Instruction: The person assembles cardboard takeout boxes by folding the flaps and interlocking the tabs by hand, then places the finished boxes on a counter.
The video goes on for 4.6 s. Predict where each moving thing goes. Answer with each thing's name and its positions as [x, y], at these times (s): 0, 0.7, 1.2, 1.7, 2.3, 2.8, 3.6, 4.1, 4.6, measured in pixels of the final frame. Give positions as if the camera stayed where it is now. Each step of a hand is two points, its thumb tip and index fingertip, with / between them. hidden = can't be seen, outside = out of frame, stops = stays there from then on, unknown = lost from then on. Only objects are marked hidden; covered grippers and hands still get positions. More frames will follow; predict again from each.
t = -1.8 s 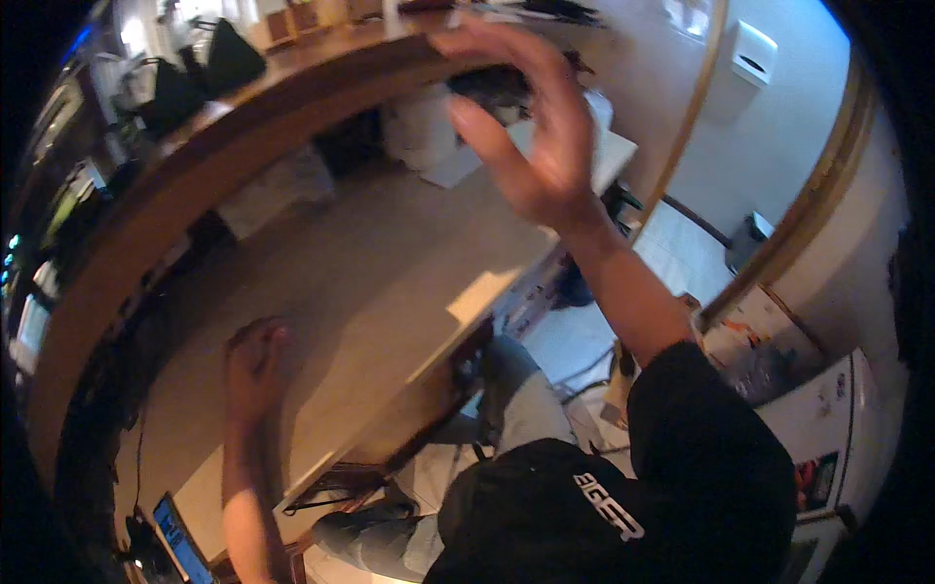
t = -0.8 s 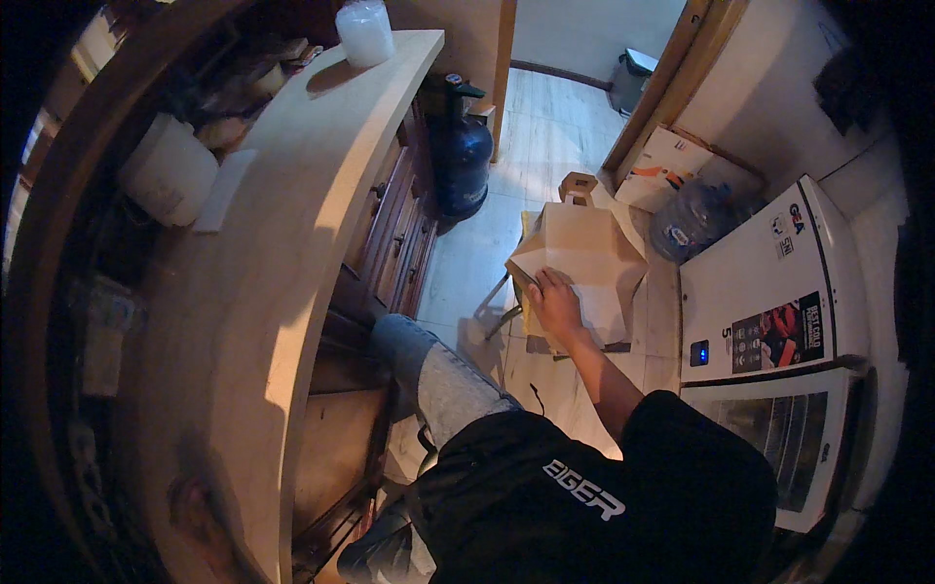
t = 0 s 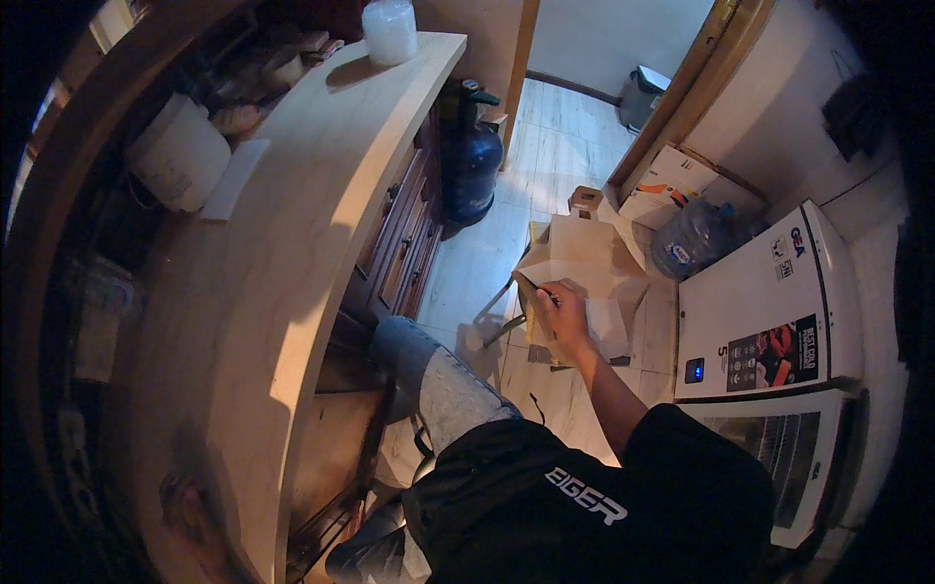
green and brown cardboard takeout box: [583, 280] [616, 250] [203, 367] [223, 456] [213, 468] [209, 456] stops
left hand: [187, 492]/[184, 480] [201, 494]/[200, 483] [149, 556]/[105, 536] [236, 487]/[186, 442] [300, 550]/[259, 529] [283, 509]/[233, 505] [345, 451]/[267, 442] [263, 472]/[215, 477] [321, 433]/[259, 423]
right hand: [542, 292]/[543, 287] [622, 238]/[628, 232] [330, 454]/[306, 450] [347, 453]/[290, 461] [296, 461]/[261, 444] [268, 466]/[242, 443] [307, 426]/[286, 408] [302, 419]/[289, 410] [303, 417]/[295, 406]

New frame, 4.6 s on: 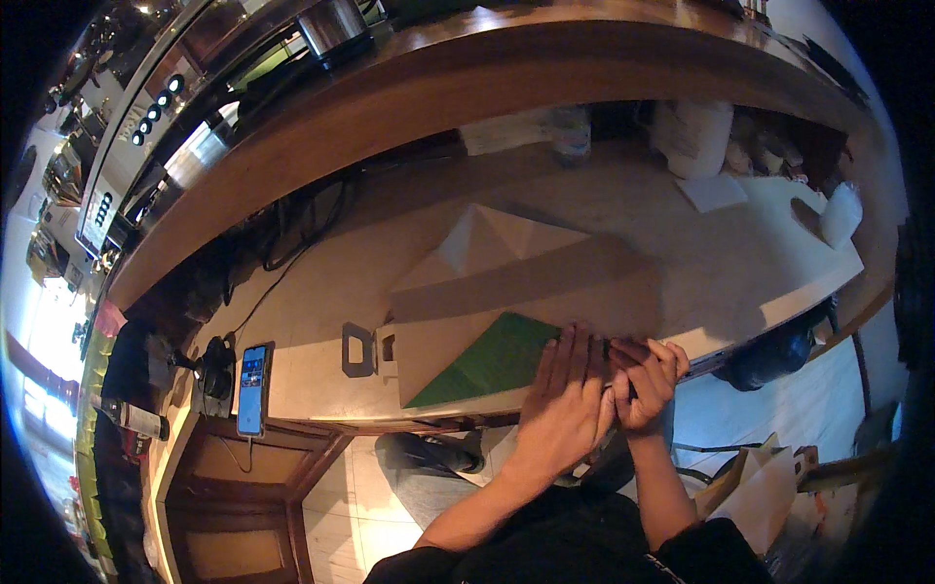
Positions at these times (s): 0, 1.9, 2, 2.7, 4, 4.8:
left hand: [614, 394]/[590, 337] [499, 406]/[473, 373] [499, 405]/[474, 373] [503, 403]/[477, 371] [587, 432]/[582, 377] [522, 426]/[496, 386]
right hand: [618, 373]/[617, 359] [536, 421]/[539, 377] [530, 423]/[533, 378] [508, 379]/[516, 328] [601, 402]/[606, 362] [548, 430]/[549, 387]

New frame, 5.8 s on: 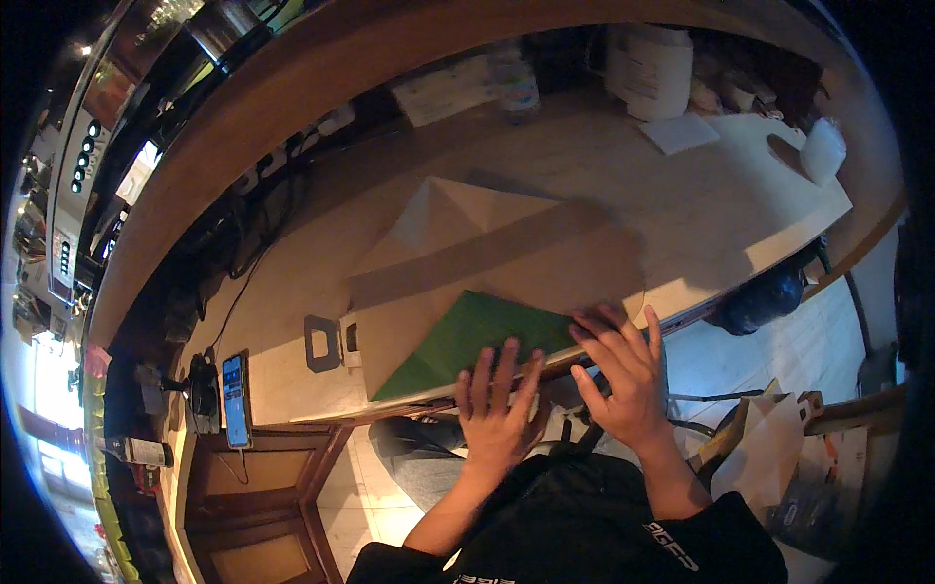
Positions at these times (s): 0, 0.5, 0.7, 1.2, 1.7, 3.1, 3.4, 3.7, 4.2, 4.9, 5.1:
green and brown cardboard takeout box: [482, 283] [477, 280] [485, 280] [476, 280] [510, 285] [486, 282] [484, 293] [477, 299] [490, 294] [484, 298] [475, 291]
left hand: [537, 395]/[532, 355] [436, 398]/[414, 380] [444, 394]/[414, 383] [439, 405]/[401, 379] [591, 519]/[599, 487] [478, 402]/[453, 371] [477, 345]/[456, 331] [475, 334]/[455, 306] [472, 342]/[465, 311] [540, 360]/[513, 310] [577, 371]/[553, 314]
right hand: [580, 370]/[578, 332] [579, 367]/[578, 326] [584, 367]/[592, 324] [610, 371]/[641, 312] [650, 384]/[704, 308] [588, 340]/[573, 329] [569, 313]/[570, 291] [519, 381]/[516, 337] [559, 388]/[563, 343] [576, 363]/[574, 317] [579, 365]/[573, 316]

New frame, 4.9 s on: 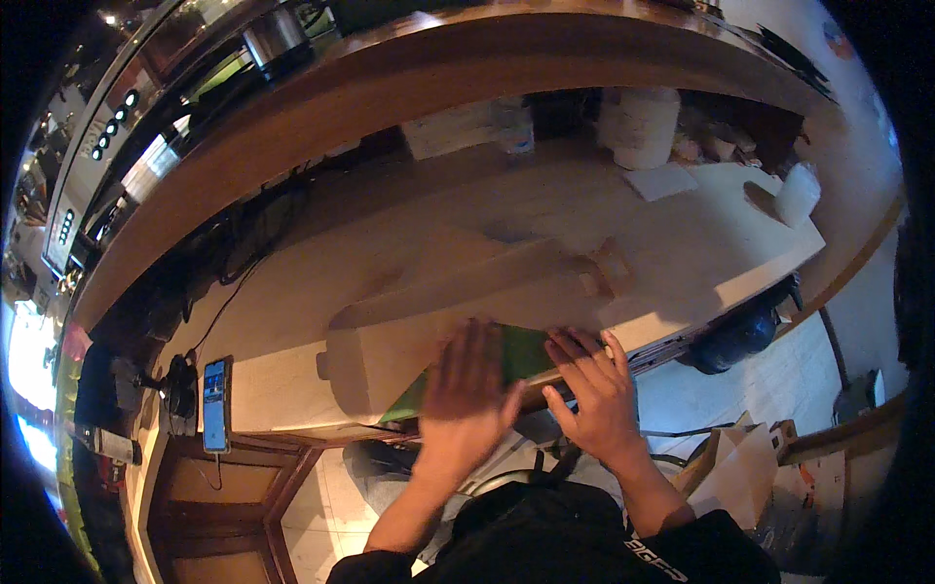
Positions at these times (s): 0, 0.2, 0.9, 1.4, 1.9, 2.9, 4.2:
left hand: [520, 385]/[497, 336] [555, 396]/[535, 342] [552, 398]/[529, 344] [505, 416]/[488, 369] [482, 416]/[457, 373] [478, 415]/[448, 374] [400, 443]/[380, 412]
right hand: [554, 389]/[554, 346] [556, 391]/[553, 345] [596, 379]/[599, 340] [602, 377]/[605, 339] [568, 393]/[576, 348] [553, 400]/[556, 355] [545, 407]/[557, 352]

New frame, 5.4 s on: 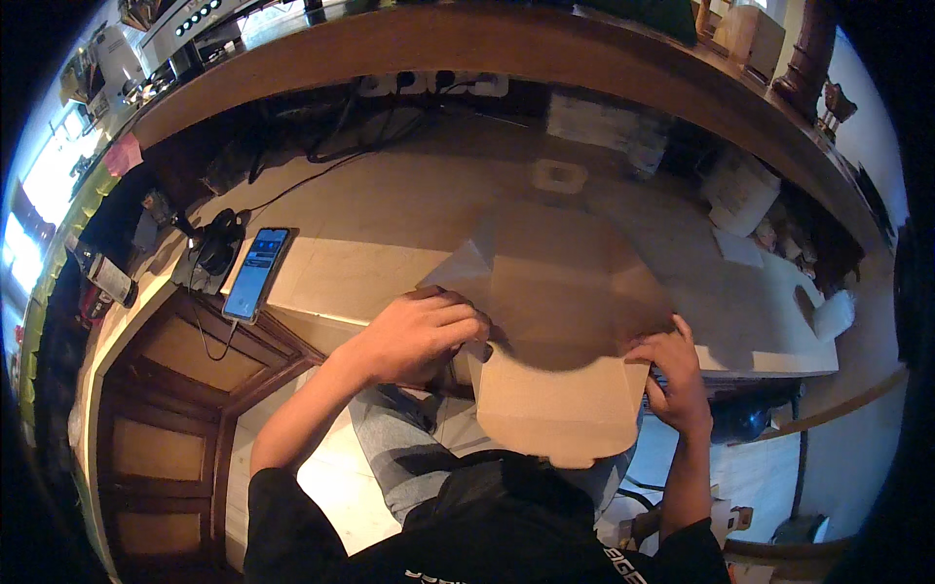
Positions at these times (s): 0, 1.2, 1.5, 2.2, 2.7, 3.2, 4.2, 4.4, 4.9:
green and brown cardboard takeout box: [555, 314] [563, 275] [566, 277] [550, 280] [550, 278] [557, 287] [552, 275] [553, 279] [554, 258]
left hand: [446, 347]/[478, 329] [511, 319]/[487, 285] [514, 317]/[488, 283] [504, 317]/[477, 287] [504, 316]/[475, 288] [495, 328]/[473, 286] [269, 276]/[232, 225] [270, 275]/[231, 227] [484, 324]/[458, 253]
right hand: [647, 373]/[635, 357] [611, 338]/[633, 319] [608, 337]/[633, 319] [597, 334]/[623, 321] [596, 336]/[622, 322] [599, 343]/[632, 305] [602, 340]/[635, 311] [596, 348]/[630, 321] [592, 342]/[617, 318]

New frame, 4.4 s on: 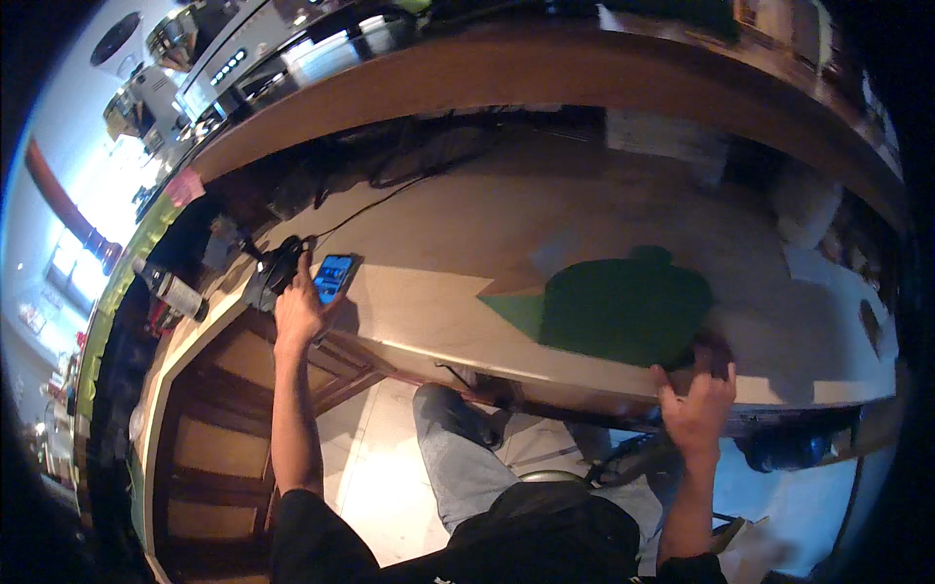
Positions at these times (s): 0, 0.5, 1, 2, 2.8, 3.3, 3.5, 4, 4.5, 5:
green and brown cardboard takeout box: [614, 304] [612, 285] [605, 289] [597, 305] [586, 322] [613, 355] [621, 353] [608, 304] stops
left hand: [336, 299]/[295, 254] [539, 354]/[514, 283] [529, 335]/[523, 298] [565, 442]/[571, 378] [512, 541]/[556, 468] [497, 361]/[477, 271] [528, 361]/[514, 270] [519, 346]/[478, 258] [544, 338]/[453, 265] [533, 332]/[458, 262]
right hand: [654, 376]/[689, 347] [649, 370]/[676, 345] [643, 365]/[670, 343] [647, 457]/[688, 413] [615, 463]/[629, 411] [703, 412]/[714, 371] [703, 398]/[719, 357] [682, 358]/[709, 305] [675, 361]/[712, 303] [660, 360]/[707, 303]

